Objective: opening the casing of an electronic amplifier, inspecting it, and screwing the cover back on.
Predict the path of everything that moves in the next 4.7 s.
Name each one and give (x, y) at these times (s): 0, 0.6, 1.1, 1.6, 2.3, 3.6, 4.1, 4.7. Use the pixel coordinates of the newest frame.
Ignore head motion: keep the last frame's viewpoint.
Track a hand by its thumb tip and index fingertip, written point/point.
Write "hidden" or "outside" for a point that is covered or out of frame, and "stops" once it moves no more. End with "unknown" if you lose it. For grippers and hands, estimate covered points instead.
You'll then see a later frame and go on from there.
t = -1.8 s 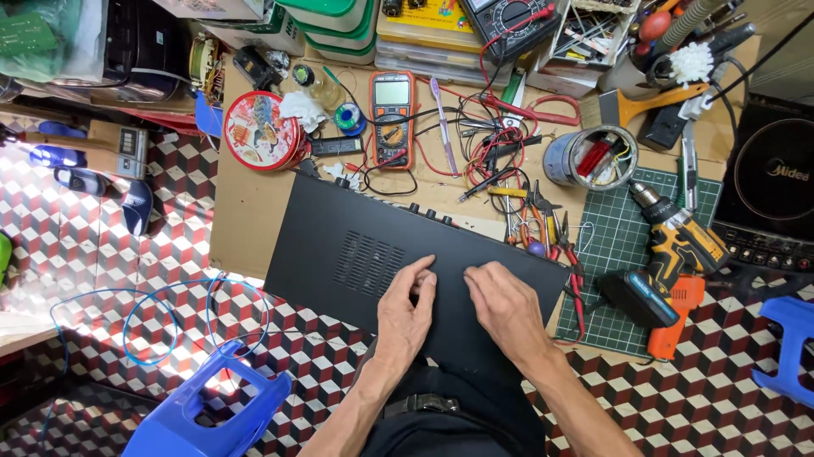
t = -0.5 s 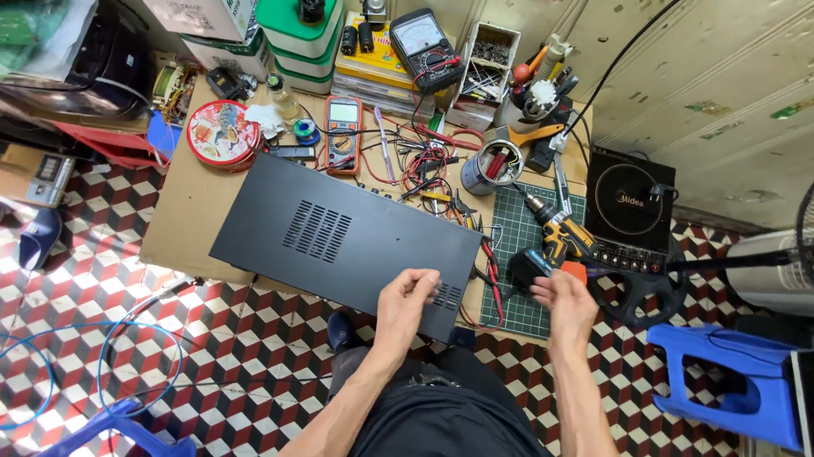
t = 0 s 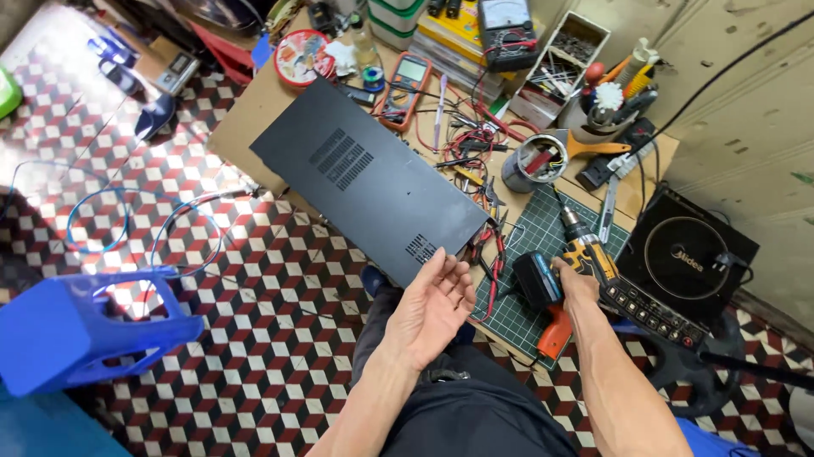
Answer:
yellow and black cordless drill: (584, 260) (615, 275) (687, 363) (625, 340) (630, 334) (606, 326) (615, 309) (610, 306)
small dark screw: hidden hidden hidden (447, 233) (451, 235) (504, 238) (506, 228) (504, 228)
left hand: (439, 257)/(451, 262) (445, 257)/(455, 257) (443, 236)/(454, 238) (434, 235)/(453, 234) (440, 233)/(452, 236) (504, 251)/(500, 241) (508, 241)/(498, 231) (507, 241)/(499, 231)
right hand: (558, 261)/(576, 281) (596, 283)/(591, 284) (680, 381)/(677, 327) (603, 355)/(616, 315) (604, 349)/(610, 311) (559, 334)/(551, 324) (564, 318)/(553, 310) (560, 316)/(549, 308)

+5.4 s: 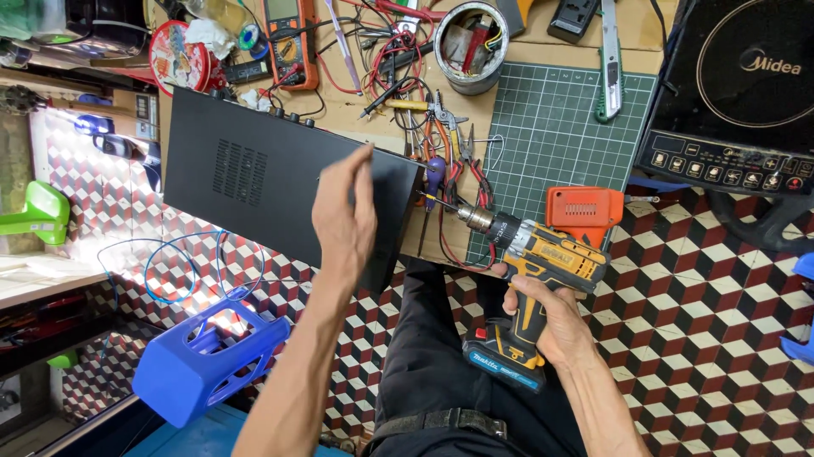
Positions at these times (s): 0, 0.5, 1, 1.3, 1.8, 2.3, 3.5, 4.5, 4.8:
yellow and black cordless drill: (542, 267) (545, 266) (547, 262) (548, 262) (551, 261) (549, 261) (552, 263) (550, 260) (570, 273)
left hand: (372, 172)/(372, 154) (409, 133)/(410, 127) (416, 124)/(390, 158) (414, 125)/(389, 161) (415, 125)/(389, 160) (415, 127)/(390, 161) (413, 129)/(396, 150) (413, 130)/(393, 155) (405, 182)/(402, 148)
right hand: (516, 282)/(510, 261) (521, 278)/(516, 262) (521, 274)/(517, 259) (520, 275)/(515, 262) (517, 274)/(513, 262) (516, 275)/(514, 261) (520, 274)/(517, 257) (524, 273)/(518, 258) (541, 280)/(535, 266)

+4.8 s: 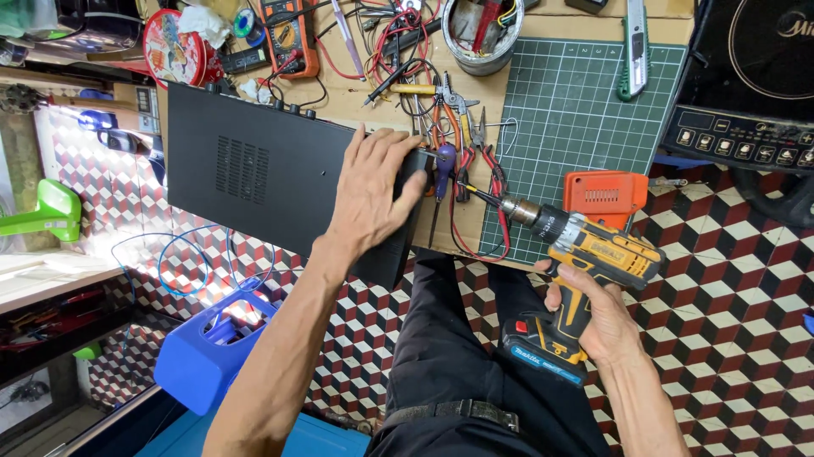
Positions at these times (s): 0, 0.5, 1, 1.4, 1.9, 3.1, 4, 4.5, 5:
black amplifier: (294, 183) (278, 204) (278, 204) (278, 204) (278, 204) (278, 204) (278, 204) (278, 204) (291, 170)
yellow and black cordless drill: (590, 264) (598, 294) (589, 291) (575, 299) (581, 316) (561, 352) (523, 329) (527, 325) (524, 318)
small dark screw: (323, 173) (323, 173) (323, 173) hidden hidden (437, 234) (416, 214) (415, 224) hidden
left hand: (418, 173)/(415, 137) (412, 198)/(397, 158) (289, 224)/(265, 210) (298, 207)/(291, 205) (427, 312)/(433, 295) (423, 266)/(432, 260) (404, 252)/(410, 244) (384, 270)/(401, 254) (372, 245)/(392, 231)
right hand: (560, 272)/(553, 257) (570, 301)/(562, 279) (567, 305)/(558, 277) (555, 314)/(542, 288) (560, 336)/(549, 309) (532, 364)/(525, 338) (496, 338)/(492, 317) (502, 333)/(497, 311) (499, 331)/(498, 311)

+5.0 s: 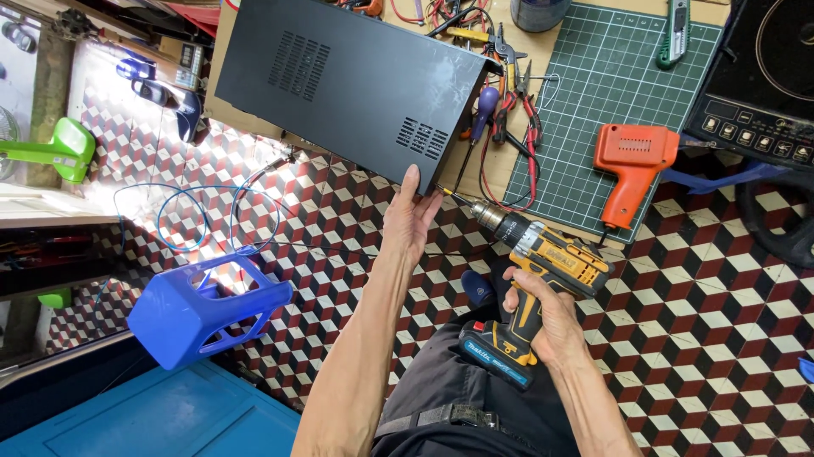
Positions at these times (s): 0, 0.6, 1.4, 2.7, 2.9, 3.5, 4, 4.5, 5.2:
black amplifier: (350, 86) (350, 83) (352, 82) (302, 110) (309, 129) (315, 144) (327, 143) (330, 168) (301, 161)
yellow and black cordless drill: (544, 269) (546, 264) (549, 260) (617, 227) (628, 154) (627, 103) (683, 114) stops
left hand: (412, 173)/(425, 176) (414, 172)/(425, 178) (416, 169)/(427, 175) (390, 191)/(404, 189) (392, 207)/(406, 204) (392, 221)/(407, 217) (388, 223)/(401, 220) (305, 205)/(331, 207) (282, 179)/(314, 177)
right hand: (519, 275)/(517, 263) (520, 270)/(518, 259) (522, 265)/(516, 256) (586, 232)/(583, 214) (605, 149)/(586, 149) (609, 97)/(604, 98) (565, 120)/(585, 99) (356, 104)/(390, 92) (339, 97)/(384, 96)

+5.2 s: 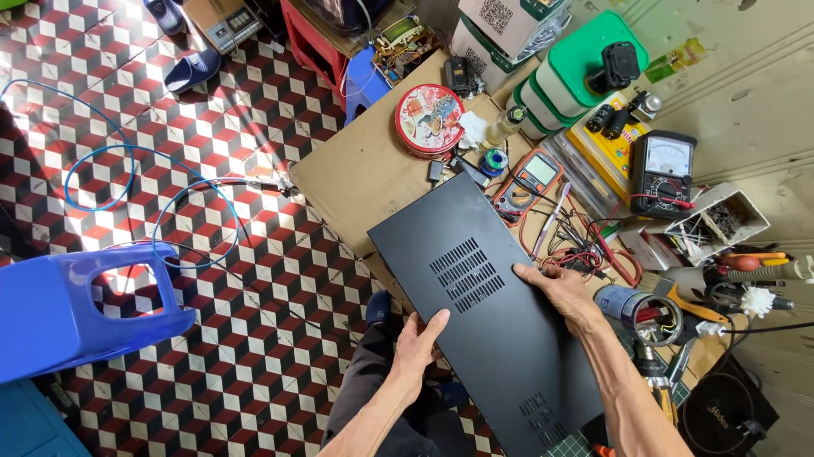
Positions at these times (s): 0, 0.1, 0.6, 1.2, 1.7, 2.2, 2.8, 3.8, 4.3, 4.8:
black amplifier: (486, 317) (491, 312) (632, 289) (503, 323) (509, 282) (519, 288) (522, 285) (617, 290) (622, 293) (620, 296)
left hand: (444, 313)/(439, 307) (446, 308)/(440, 302) (653, 241)/(591, 231) (622, 316)/(563, 288) (609, 251)/(575, 250) (613, 257)/(575, 256) (620, 278)/(574, 267) (633, 297)/(645, 262) stops
right hand: (521, 269)/(531, 277) (530, 267)/(541, 277) (601, 354)/(589, 349) (448, 377)/(438, 358) (452, 332)/(433, 331) (474, 343)/(454, 335) (503, 349)/(485, 334) (611, 299)/(605, 284) (602, 297)/(605, 291) (607, 291)/(612, 286)

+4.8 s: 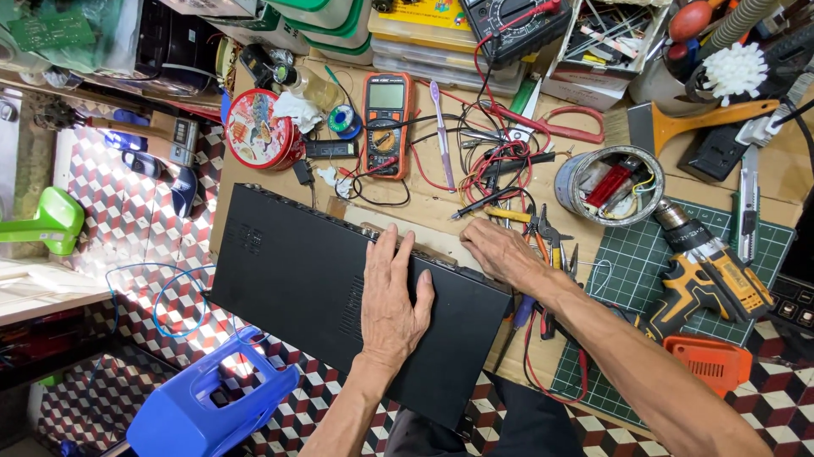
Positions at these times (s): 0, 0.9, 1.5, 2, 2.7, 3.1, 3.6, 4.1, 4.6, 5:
black amplifier: (360, 305) (347, 312) (298, 356) (295, 316) (293, 328) (293, 331) (240, 387) stops
left hand: (424, 273)/(408, 233) (422, 274)/(402, 234) (396, 284)/(371, 248) (197, 235)/(223, 233) (198, 244)/(236, 249) (209, 251)/(211, 237) (352, 372)/(370, 350) (355, 354)/(367, 338) (380, 398)/(396, 375) outside/(446, 449)
right hand: (466, 247)/(466, 240) (473, 259)/(465, 252) (481, 330)/(483, 319) (495, 322)/(494, 320) (497, 330)/(496, 324) (507, 338)/(502, 326) (411, 380)/(415, 368) (435, 344)/(449, 347) (445, 411)/(449, 395) outside/(460, 429)

